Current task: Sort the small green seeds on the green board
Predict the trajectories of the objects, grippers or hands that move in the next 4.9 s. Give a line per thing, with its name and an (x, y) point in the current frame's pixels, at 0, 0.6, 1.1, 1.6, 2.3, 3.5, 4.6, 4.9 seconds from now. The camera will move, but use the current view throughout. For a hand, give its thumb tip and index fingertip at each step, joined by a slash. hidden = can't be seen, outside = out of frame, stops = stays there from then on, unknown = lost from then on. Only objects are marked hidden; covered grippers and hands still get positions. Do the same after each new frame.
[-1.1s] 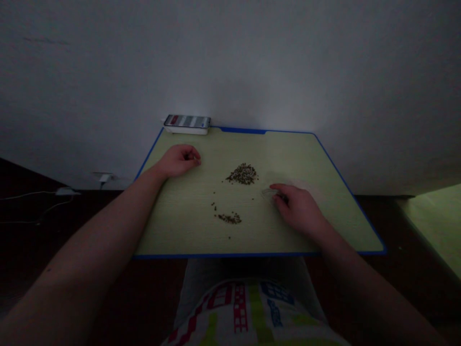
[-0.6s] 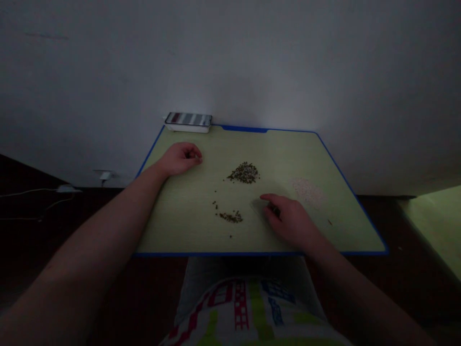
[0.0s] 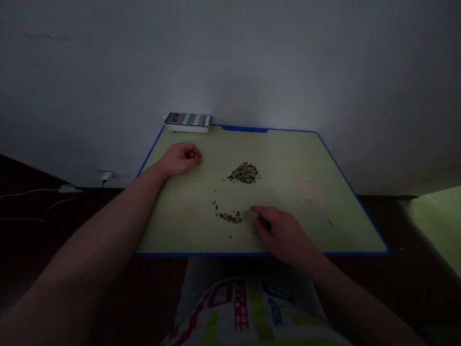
small clear plastic scraper: (249, 215) (247, 208) (303, 195) (252, 220) (242, 222) (228, 234) (219, 234) (256, 225)
right hand: (258, 220)/(249, 209) (255, 212)/(248, 202) (306, 197)/(304, 190) (262, 223)/(251, 215) (252, 222)/(241, 215) (238, 230)/(222, 231) (227, 243)/(217, 234) (264, 230)/(255, 224)

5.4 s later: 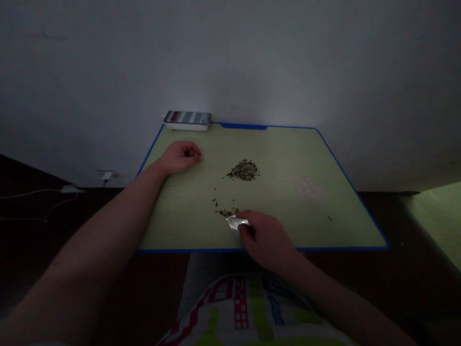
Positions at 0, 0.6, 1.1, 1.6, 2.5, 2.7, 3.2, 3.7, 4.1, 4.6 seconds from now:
small clear plastic scraper: (236, 223) (286, 207) (268, 203) (263, 214) (298, 191) (272, 185) (249, 194) (260, 217) (260, 223) (250, 234)
right hand: (243, 227)/(234, 218) (291, 212)/(287, 205) (275, 207)/(267, 198) (269, 219)/(260, 209) (303, 196)/(297, 189) (279, 188)/(270, 182) (257, 192)/(246, 194) (270, 218)/(264, 218) (269, 225)/(263, 222) (262, 237)/(253, 235)

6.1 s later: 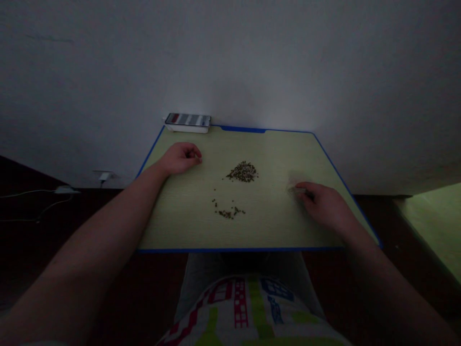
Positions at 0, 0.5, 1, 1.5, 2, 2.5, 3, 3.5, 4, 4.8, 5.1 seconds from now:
small clear plastic scraper: (295, 190) (253, 208) (253, 211) (252, 207) (252, 207) (248, 208) (242, 236) (250, 240) (235, 236) (246, 239) (257, 214)
right hand: (300, 193)/(293, 187) (260, 208)/(251, 202) (262, 212)/(252, 207) (261, 209)/(251, 204) (260, 209)/(250, 204) (256, 210)/(245, 206) (248, 233)/(236, 236) (257, 237)/(244, 238) (241, 232)/(229, 235) (250, 237)/(240, 241) (265, 215)/(255, 209)

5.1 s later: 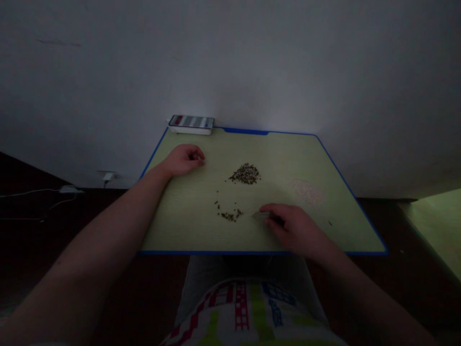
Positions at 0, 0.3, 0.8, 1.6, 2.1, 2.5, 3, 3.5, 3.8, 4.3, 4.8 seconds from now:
small clear plastic scraper: (259, 216) (251, 215) (251, 210) (295, 185) (257, 153) (254, 157) (243, 169) (238, 179) (239, 184) (230, 202) (234, 191)
large pile of green seeds: (246, 174) (246, 174) (246, 174) (246, 174) (246, 174) (246, 174) (243, 176) (239, 188) (237, 190) (238, 187) (235, 191)
right hand: (267, 217)/(257, 211) (258, 217)/(251, 209) (257, 212)/(251, 204) (298, 186)/(294, 181) (267, 159)/(262, 145) (262, 162)/(252, 157) (251, 171)/(240, 169) (248, 181)/(237, 180) (251, 189)/(241, 185) (242, 206)/(235, 207) (248, 195)/(237, 191)

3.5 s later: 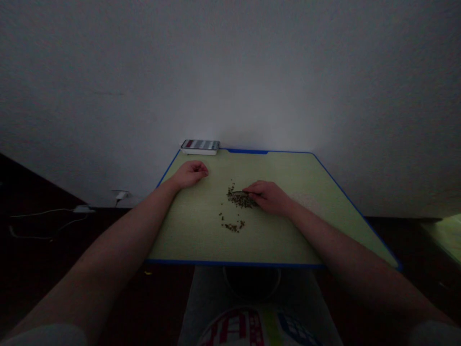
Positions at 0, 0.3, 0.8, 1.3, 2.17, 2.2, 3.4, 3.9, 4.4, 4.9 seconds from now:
small clear plastic scraper: (241, 192) (241, 195) (233, 213) (237, 203) (234, 210) (234, 211) (239, 218) (238, 219) (242, 223) (238, 221)
right hand: (250, 194)/(239, 193) (252, 199)/(243, 197) (244, 217)/(238, 218) (250, 206)/(239, 203) (247, 213)/(236, 210) (247, 214)/(236, 211) (254, 224)/(251, 223) (254, 224)/(249, 222) (258, 226)/(255, 224) (254, 225)/(251, 222)

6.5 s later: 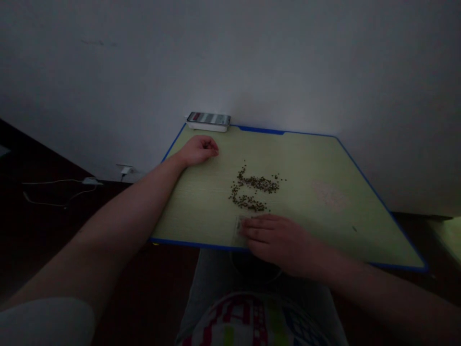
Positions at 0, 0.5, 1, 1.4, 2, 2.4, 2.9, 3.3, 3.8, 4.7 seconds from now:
small clear plastic scraper: (240, 228) (252, 234) (263, 223) (258, 235) (280, 206) (259, 234) (256, 224) (263, 216) (262, 212) (266, 225)
right hand: (251, 250)/(247, 249) (273, 240)/(260, 235) (286, 228)/(272, 221) (277, 250)/(263, 242) (299, 214)/(289, 209) (277, 249)/(265, 242) (276, 236)/(259, 228) (284, 226)/(268, 218) (284, 221)/(267, 214) (288, 233)/(274, 226)

